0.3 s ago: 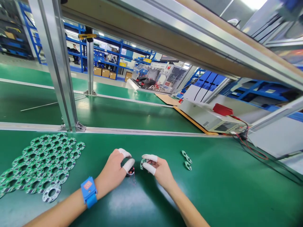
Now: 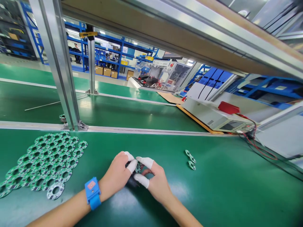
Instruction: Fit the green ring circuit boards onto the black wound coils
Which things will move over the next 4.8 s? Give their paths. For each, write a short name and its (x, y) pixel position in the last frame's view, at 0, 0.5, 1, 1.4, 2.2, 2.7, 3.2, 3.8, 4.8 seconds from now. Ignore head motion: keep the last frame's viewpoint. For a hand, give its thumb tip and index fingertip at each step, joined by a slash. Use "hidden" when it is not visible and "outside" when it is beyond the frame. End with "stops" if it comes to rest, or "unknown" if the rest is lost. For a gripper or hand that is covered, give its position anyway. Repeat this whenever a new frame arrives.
black wound coil: (134, 172) (129, 169) (130, 167) (132, 167) (144, 168) (146, 169) (141, 170) (136, 164) (141, 163)
green ring circuit board: (139, 167) (134, 166) (133, 166) (135, 166) (140, 166) (141, 167) (139, 168) (136, 163) (140, 161)
left hand: (135, 160)/(134, 169) (137, 174)/(128, 168) (136, 171)/(129, 168) (132, 174)/(129, 168) (129, 177)/(134, 177) (128, 178)/(132, 176) (131, 179)/(131, 163) (133, 175)/(129, 172) (134, 180)/(134, 179)
right hand: (136, 172)/(135, 159) (134, 173)/(131, 162) (133, 171)/(130, 160) (132, 171)/(130, 161) (138, 173)/(131, 162) (136, 173)/(130, 162) (136, 172)/(131, 162) (134, 171)/(130, 166) (139, 174)/(133, 162)

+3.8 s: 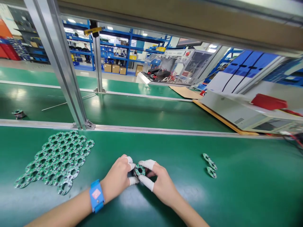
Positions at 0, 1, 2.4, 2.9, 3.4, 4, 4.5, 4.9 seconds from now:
black wound coil: (138, 173) (143, 172) outside stops
green ring circuit board: (140, 170) (143, 168) outside stops
strip of green ring boards: hidden hidden hidden hidden (178, 218) (186, 204) (181, 200) (174, 192)
left hand: (140, 178)/(136, 175) (140, 183)/(140, 183) unknown
right hand: (140, 175)/(136, 168) (145, 178)/(139, 165) (148, 163)/(144, 162) unknown

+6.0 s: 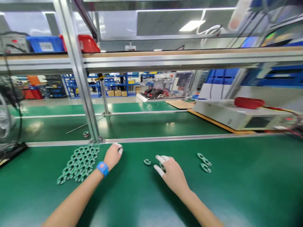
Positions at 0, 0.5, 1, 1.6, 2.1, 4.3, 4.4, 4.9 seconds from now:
strip of green ring boards: hidden (96, 156) (136, 162) (144, 167) (143, 165) hidden hidden hidden
left hand: (122, 150)/(123, 149) (111, 144)/(110, 143) (126, 148)/(128, 144) (139, 166)/(139, 170) (135, 162)/(136, 165) unknown
right hand: (157, 165)/(155, 158) (152, 163)/(149, 160) (146, 170)/(144, 171) (156, 165)/(151, 163) (152, 162)/(151, 166) unknown

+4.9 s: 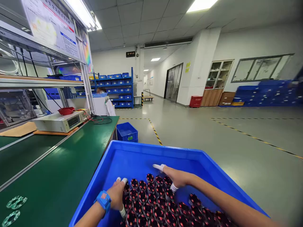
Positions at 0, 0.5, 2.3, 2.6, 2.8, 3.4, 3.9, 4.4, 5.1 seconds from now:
handful of black wound coils: (144, 191) (132, 176) outside hidden hidden hidden hidden hidden hidden
left hand: (120, 223)/(125, 180) (123, 197)/(122, 164) unknown
right hand: (173, 195)/(154, 166) (143, 190)/(132, 162) unknown

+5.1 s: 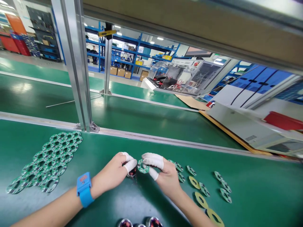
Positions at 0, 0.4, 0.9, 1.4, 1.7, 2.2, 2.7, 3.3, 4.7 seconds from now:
green ring circuit board: (143, 166) (137, 166) (141, 163) (141, 159) (132, 167) stops
left hand: (137, 161)/(132, 173) (137, 161)/(129, 170) (138, 162)/(136, 178) (134, 180)/(128, 169) (134, 174)/(126, 169) (136, 173)/(126, 170) (134, 172)/(125, 170) (134, 172)/(125, 171) (134, 173)/(127, 172)
right hand: (149, 165)/(142, 165) (144, 162)/(139, 158) (139, 169)/(140, 159) (139, 166)/(137, 160) (132, 175)/(129, 163) (132, 174)/(129, 162) (132, 171)/(130, 162) (131, 171)/(129, 162) (131, 174)/(131, 165)

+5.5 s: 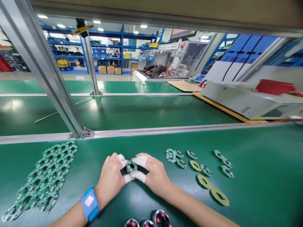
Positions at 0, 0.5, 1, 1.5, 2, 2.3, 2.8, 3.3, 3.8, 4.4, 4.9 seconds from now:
left hand: (135, 169)/(128, 171) (135, 170)/(128, 171) (135, 170)/(128, 172) (137, 172)/(129, 171) (137, 176)/(129, 170) (137, 176)/(129, 171) (136, 171)/(130, 170) (134, 173)/(130, 171) (129, 175)/(134, 177) (132, 176)/(134, 180) (132, 177)/(134, 180)
right hand: (131, 170)/(129, 163) (132, 173)/(128, 162) (133, 174)/(131, 168) (133, 171)/(130, 159) (139, 162)/(138, 167) (136, 162)/(136, 167) (135, 173)/(129, 162) (135, 173)/(129, 164) (138, 176)/(131, 162) (138, 174)/(131, 162) (138, 174)/(131, 163)

